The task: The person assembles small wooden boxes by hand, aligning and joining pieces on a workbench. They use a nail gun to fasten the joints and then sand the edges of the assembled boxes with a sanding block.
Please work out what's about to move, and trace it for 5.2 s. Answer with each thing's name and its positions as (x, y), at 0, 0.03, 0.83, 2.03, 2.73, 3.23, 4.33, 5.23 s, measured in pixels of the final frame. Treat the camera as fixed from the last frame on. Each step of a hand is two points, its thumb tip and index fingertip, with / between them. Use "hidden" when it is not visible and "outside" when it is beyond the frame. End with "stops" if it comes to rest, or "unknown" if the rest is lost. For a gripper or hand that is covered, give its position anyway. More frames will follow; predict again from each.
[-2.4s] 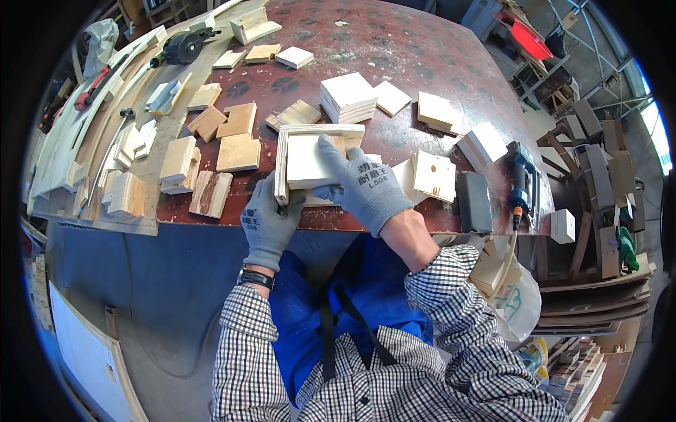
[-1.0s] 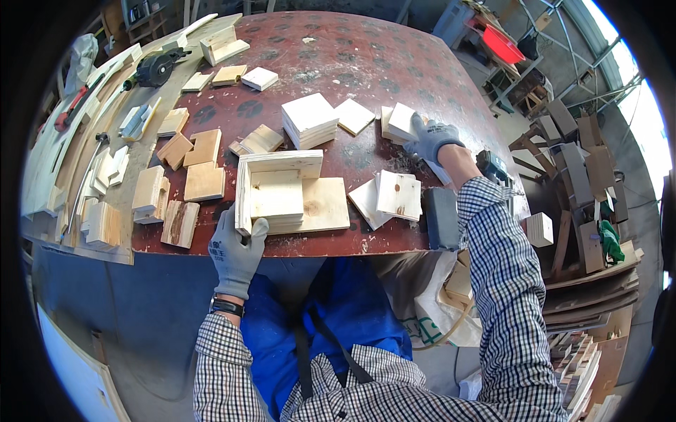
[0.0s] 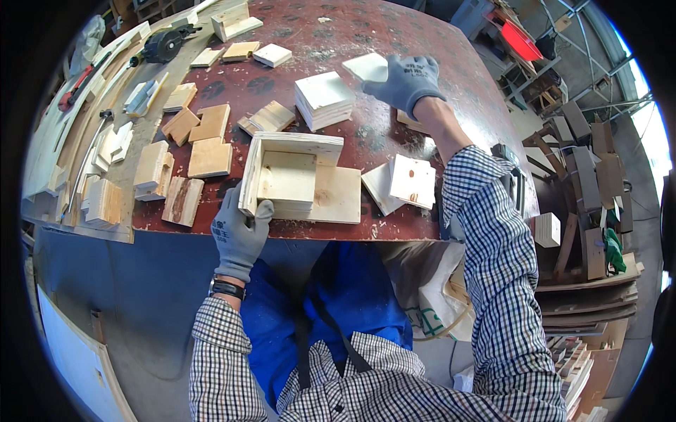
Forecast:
pale square plywood piece: (367, 70) (371, 65) (408, 173) (293, 173) (286, 167) (298, 155) (407, 173) (399, 172)
thin square plywood piece: (413, 179) (413, 179) (404, 191) hidden (281, 197) (297, 176) (403, 190) (394, 191)
plywood corner jig: (287, 174) (287, 173) (287, 172) (273, 158) (273, 162) (278, 183) (289, 171) (290, 170)
left hand: (269, 200)/(254, 187) (269, 200)/(255, 187) (272, 202)/(253, 188) (276, 202)/(256, 182) (265, 205)/(253, 180) (272, 201)/(250, 174) stops
right hand: (365, 87)/(392, 66) (369, 84)/(398, 64) (413, 204)/(414, 139) (296, 207)/(295, 153) (298, 203)/(304, 156) (317, 189)/(323, 145) (416, 205)/(412, 140) (405, 197)/(409, 138)

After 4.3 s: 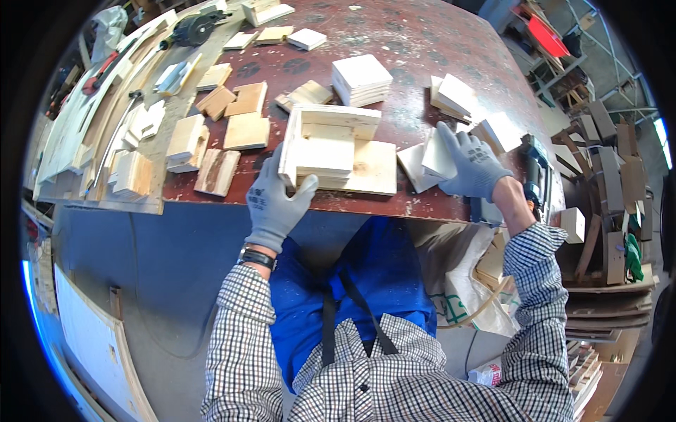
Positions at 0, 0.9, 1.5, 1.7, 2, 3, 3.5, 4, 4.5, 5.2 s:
pale square plywood piece: (439, 154) (432, 152) (437, 155) (435, 157) (437, 153) (377, 165) (387, 159) stops
thin square plywood piece: (435, 171) (427, 171) hidden hidden hidden (374, 188) (363, 175) stops
square pine piece with striped grain: hidden hidden hidden hidden hidden hidden (440, 157) (444, 161) (429, 158) (464, 153)
pale square wooden piece: (414, 167) (414, 167) (414, 167) (414, 167) (414, 167) (414, 167) (414, 167) (414, 167) (421, 177) (456, 141)
right hand: (448, 187)/(444, 124) (437, 178)/(442, 121) (443, 183)/(449, 129) (445, 187)/(445, 128) (445, 182)/(449, 123) (390, 185)/(382, 132) (432, 170)/(436, 131) (455, 187)/(444, 136) (423, 184)/(446, 142) (456, 189)/(474, 129)

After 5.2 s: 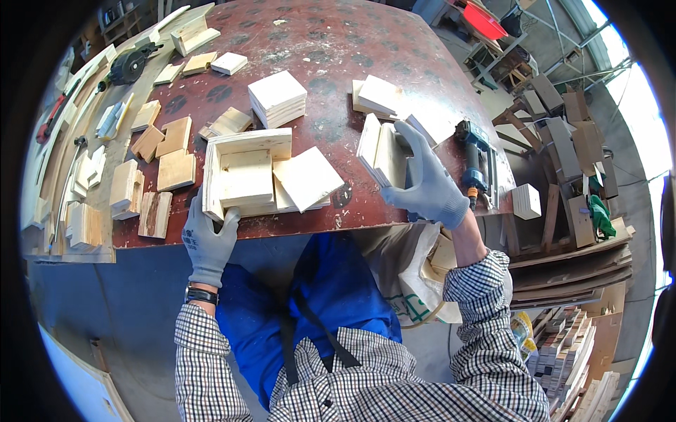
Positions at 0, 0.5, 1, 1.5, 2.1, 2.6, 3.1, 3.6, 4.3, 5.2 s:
pale square plywood piece: (308, 178) (308, 178) (308, 178) (308, 178) (308, 178) (302, 176) (299, 171) (352, 165) (362, 169) (362, 169)
square pine piece with striped grain: (389, 155) (333, 176) (245, 175) (234, 172) (243, 172) (243, 172) (243, 172) (243, 172) (242, 169) (272, 150)
pale square wooden piece: (370, 147) (304, 172) hidden hidden hidden hidden hidden hidden hidden hidden
plywood corner jig: (245, 171) (247, 170) (230, 165) (226, 160) (234, 164) (235, 166) (238, 166) (240, 165) (238, 163) (236, 178)
left hand: (234, 211)/(209, 187) (236, 209)/(213, 184) (240, 209)/(216, 180) (236, 206)/(214, 182) (234, 206)/(212, 187) (236, 205)/(214, 183) (238, 204)/(216, 178) (238, 203)/(219, 176) (239, 206)/(216, 174) (236, 204)/(214, 185)
right hand: (385, 194)/(399, 127) (340, 210)/(338, 137) (256, 203)/(242, 167) (245, 200)/(234, 166) (330, 180)/(339, 151) (302, 209)/(321, 157) (289, 201)/(309, 151) (350, 184)/(364, 151) (270, 200)/(279, 150) (307, 138)/(302, 156)

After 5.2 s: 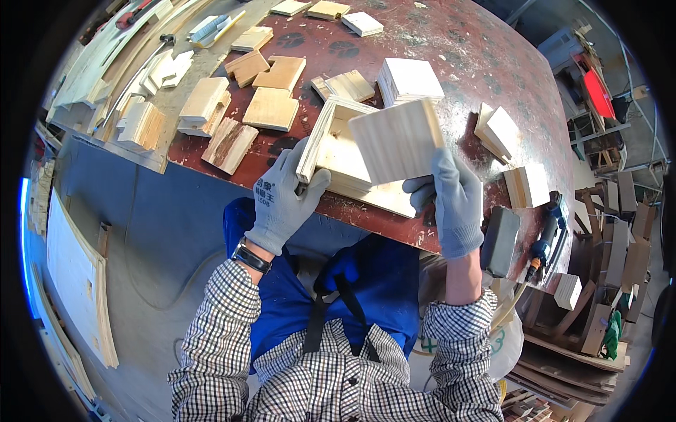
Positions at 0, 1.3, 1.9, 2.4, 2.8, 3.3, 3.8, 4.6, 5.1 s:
square pine piece with striped grain: (397, 141) (353, 142) (351, 141) (367, 155) (371, 152) (367, 149) (352, 139) (339, 138) (338, 137)
plywood corner jig: (338, 146) (340, 124) (339, 126) (340, 125) (337, 126) (338, 125) (339, 127) (328, 122) (328, 121)
left hand: (328, 173)/(310, 142) (323, 172)/(310, 135) (328, 170)/(310, 141) (330, 170)/(312, 129) (331, 170)/(314, 129) (329, 170)/(315, 129) (327, 172)/(314, 131) (337, 164)/(312, 120) (340, 164)/(315, 124)
right hand: (438, 148)/(419, 159) (351, 175)/(378, 135) (358, 173)/(374, 137) (393, 181)/(386, 140) (382, 162)/(412, 137) (392, 151)/(411, 134) (354, 170)/(393, 133) (357, 156)/(352, 128) (341, 165)/(337, 125)

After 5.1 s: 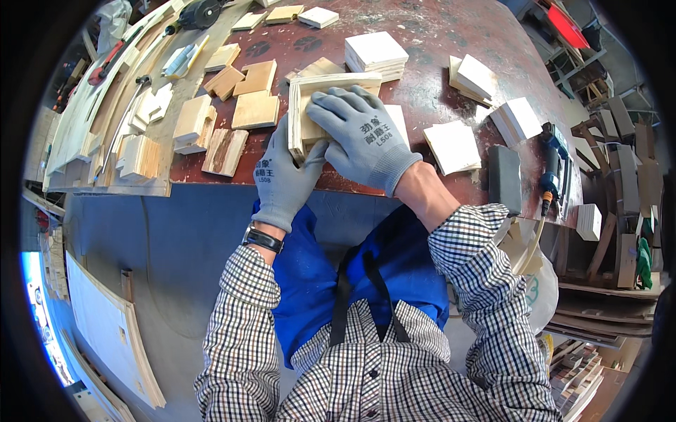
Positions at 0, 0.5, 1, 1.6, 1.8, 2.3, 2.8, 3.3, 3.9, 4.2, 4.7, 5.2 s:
pale square plywood piece: (454, 147) (454, 147) (454, 147) (446, 140) (449, 142) (453, 141) (460, 136) (487, 140) (477, 141) (413, 142) (327, 107) (328, 106)
plywood corner jig: (304, 108) (299, 103) (301, 100) (318, 108) (319, 110) (317, 108) (317, 110) (317, 107) (315, 109) (315, 108) (305, 106) (304, 112)
left hand: (325, 143)/(294, 115) (321, 137)/(288, 115) (313, 135)/(283, 115) (320, 136)/(290, 111) (319, 134)/(289, 111) (316, 136)/(289, 114) (318, 135)/(288, 113) (316, 138)/(286, 115) (315, 137)/(285, 115) (318, 138)/(286, 115) (325, 149)/(290, 113) (305, 153)/(286, 114)
right hand: (326, 143)/(313, 108) (320, 144)/(309, 111) (326, 137)/(321, 101) (429, 164)/(458, 133) (438, 160)/(468, 133) (433, 157)/(473, 143) (449, 156)/(482, 139) (505, 162)/(482, 131) (461, 168)/(492, 140) (399, 180)/(433, 128) (319, 138)/(346, 94) (345, 140)/(341, 95)

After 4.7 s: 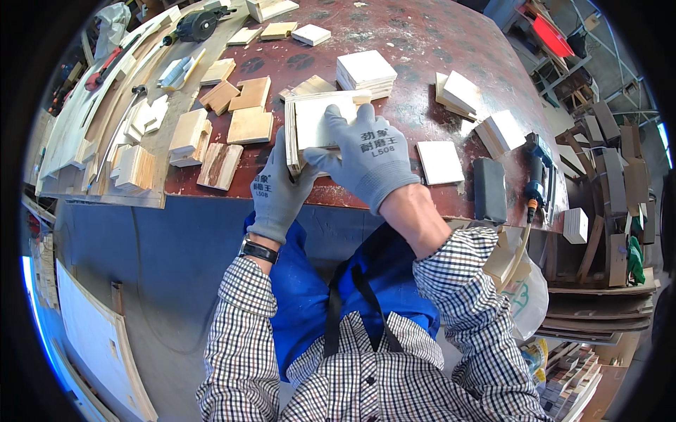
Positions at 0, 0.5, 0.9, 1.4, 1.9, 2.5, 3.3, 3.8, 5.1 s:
pale square plywood piece: (320, 123) (321, 122) (328, 121) (324, 124) (329, 125) (327, 125) (328, 122) (326, 123) (390, 233)
plywood corner jig: (298, 121) (297, 127) (339, 105) stops
left hand: (317, 164)/(284, 128) (298, 167)/(279, 129) (306, 146)/(301, 99) (315, 155)/(300, 99) (314, 153)/(310, 98) (313, 148)/(306, 93) (313, 149)/(304, 94) (310, 150)/(305, 96) (364, 254)/(371, 214)
right hand: (312, 153)/(338, 110) (337, 155)/(333, 111) (331, 162)/(326, 111) (322, 163)/(348, 112) (334, 165)/(348, 112) (335, 163)/(349, 116) (326, 157)/(346, 118) (329, 153)/(346, 119) (395, 213)/(394, 179)

